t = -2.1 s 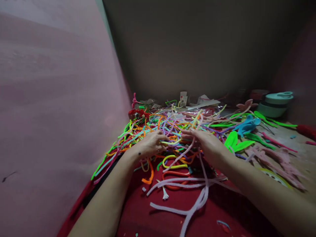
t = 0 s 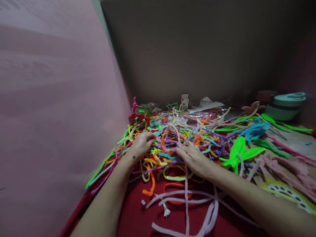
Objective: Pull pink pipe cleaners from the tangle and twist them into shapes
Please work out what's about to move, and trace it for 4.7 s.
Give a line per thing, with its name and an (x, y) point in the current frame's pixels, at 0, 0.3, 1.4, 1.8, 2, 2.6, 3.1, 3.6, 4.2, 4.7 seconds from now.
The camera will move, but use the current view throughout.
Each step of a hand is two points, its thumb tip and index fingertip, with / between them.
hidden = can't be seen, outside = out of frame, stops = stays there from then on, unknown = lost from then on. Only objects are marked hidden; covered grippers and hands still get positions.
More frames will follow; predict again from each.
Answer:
pink pipe cleaner: (186, 174) (186, 176) (185, 170) (185, 170) (185, 163) (188, 158) (195, 149) (196, 146) (194, 144) (194, 143)
pale peach-pink pipe cleaner: hidden hidden (136, 127) (139, 101) (170, 120) (187, 146) (181, 137) (187, 139) (194, 138) (191, 149)
left hand: (154, 140)/(157, 140) (157, 142)/(160, 141) (111, 117)/(111, 121) (121, 120)/(124, 123) (159, 139)/(157, 142) (180, 158)/(176, 163) (167, 143)/(160, 149) (177, 148)/(170, 156) (181, 154)/(174, 161) (187, 159)/(178, 165)
right hand: (177, 149)/(173, 161) (178, 149)/(177, 162) (177, 144)/(173, 153) (177, 144)/(175, 155) (179, 140)/(175, 153) (189, 131)/(182, 132) (197, 126)/(197, 126) (201, 125)/(200, 122) (202, 124)/(201, 122) (201, 126)/(200, 124)

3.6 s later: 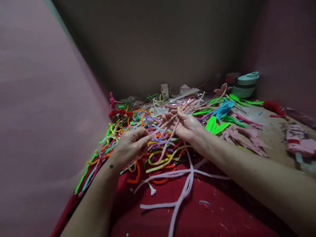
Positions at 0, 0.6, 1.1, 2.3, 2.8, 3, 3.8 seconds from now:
pink pipe cleaner: (173, 132) (172, 131) (172, 130) (172, 131) (174, 133) (173, 137) (168, 139)
pale peach-pink pipe cleaner: (163, 127) (169, 125) (169, 135) (160, 123) (131, 118) (119, 116) (124, 124)
left hand: (154, 137)/(148, 145) (158, 141)/(153, 149) (163, 144)/(157, 152) (142, 131)/(140, 135) unknown
right hand: (176, 112)/(174, 109) (178, 111)/(175, 109) (177, 114)/(174, 111) (176, 115)/(173, 113) (176, 119)/(168, 120) (174, 122)/(167, 123) (167, 123)/(160, 122)

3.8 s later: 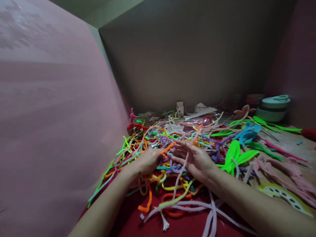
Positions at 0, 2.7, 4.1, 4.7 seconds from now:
twisted pale pink pipe cleaner: hidden (142, 111) (121, 140) hidden

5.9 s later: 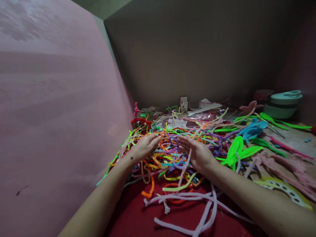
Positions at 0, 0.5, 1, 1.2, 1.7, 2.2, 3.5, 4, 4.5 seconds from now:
pink pipe cleaner: (189, 157) (190, 156) (190, 155) (191, 155) (191, 154) (190, 155) (188, 154) (193, 151) (192, 151)
pink pipe cleaner: hidden hidden hidden hidden (157, 118) (144, 125) (138, 123) (177, 129) (259, 141)
left hand: (161, 142)/(162, 146) (163, 151)/(163, 151) (166, 142)/(166, 142) (166, 139)/(164, 140) (152, 117)/(152, 117) (142, 119)/(138, 121) (135, 138)/(128, 140) (295, 179)/(294, 181) (248, 147)/(238, 147)
right hand: (187, 137)/(180, 137) (187, 137)/(181, 137) (187, 136)/(182, 138) (187, 136)/(182, 138) (187, 136)/(182, 138) (188, 137)/(182, 138) (189, 134)/(184, 135) (197, 129)/(192, 130) unknown

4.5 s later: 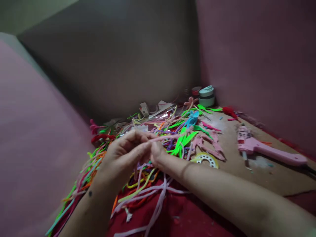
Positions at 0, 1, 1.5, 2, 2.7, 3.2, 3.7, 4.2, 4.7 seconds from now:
pink pipe cleaner: (146, 155) (145, 156) (146, 165) (147, 151) (148, 156) (149, 146) (149, 145) (138, 146) (123, 159)
pink pipe cleaner: (163, 138) (140, 149) (145, 165) (145, 151) (147, 157) (150, 144) (151, 143) (136, 147) (122, 161)
left hand: (155, 146)/(151, 147) (139, 156)/(136, 161) (132, 143)/(134, 137) (136, 161)/(139, 161) (133, 152)/(135, 152) (131, 151)/(131, 154) (128, 150)/(129, 152) (127, 148)/(128, 150) (128, 147)/(128, 148)

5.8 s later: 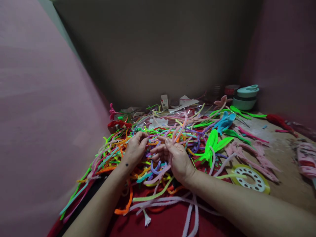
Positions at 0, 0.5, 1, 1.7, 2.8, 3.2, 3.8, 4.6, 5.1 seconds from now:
pink pipe cleaner: (172, 150) (146, 169) (139, 184) (151, 175) (137, 190) (156, 164) (174, 152) (176, 145) (173, 147)
pink pipe cleaner: (173, 147) (148, 171) (141, 187) (152, 177) (139, 193) (158, 166) (173, 155) (174, 148) (172, 151)
tangle of colorful pipe cleaners: (152, 146) (153, 145) (154, 145) (158, 141) (155, 141) (154, 141) (151, 143) (157, 142) (153, 144)
left hand: (149, 139)/(149, 139) (147, 136)/(147, 136) (148, 137)/(148, 126) (144, 148)/(144, 147) (147, 134)/(151, 134) (148, 135)/(149, 139) (149, 140)/(150, 140) (150, 139)/(155, 134) (166, 136)/(171, 132)
right hand: (166, 137)/(156, 137) (146, 184)/(132, 182) (144, 188)/(134, 188) (148, 183)/(134, 179) (143, 195)/(131, 193) (147, 179)/(137, 178) (169, 140)/(163, 143) (172, 137)/(163, 141) (170, 136)/(162, 143)

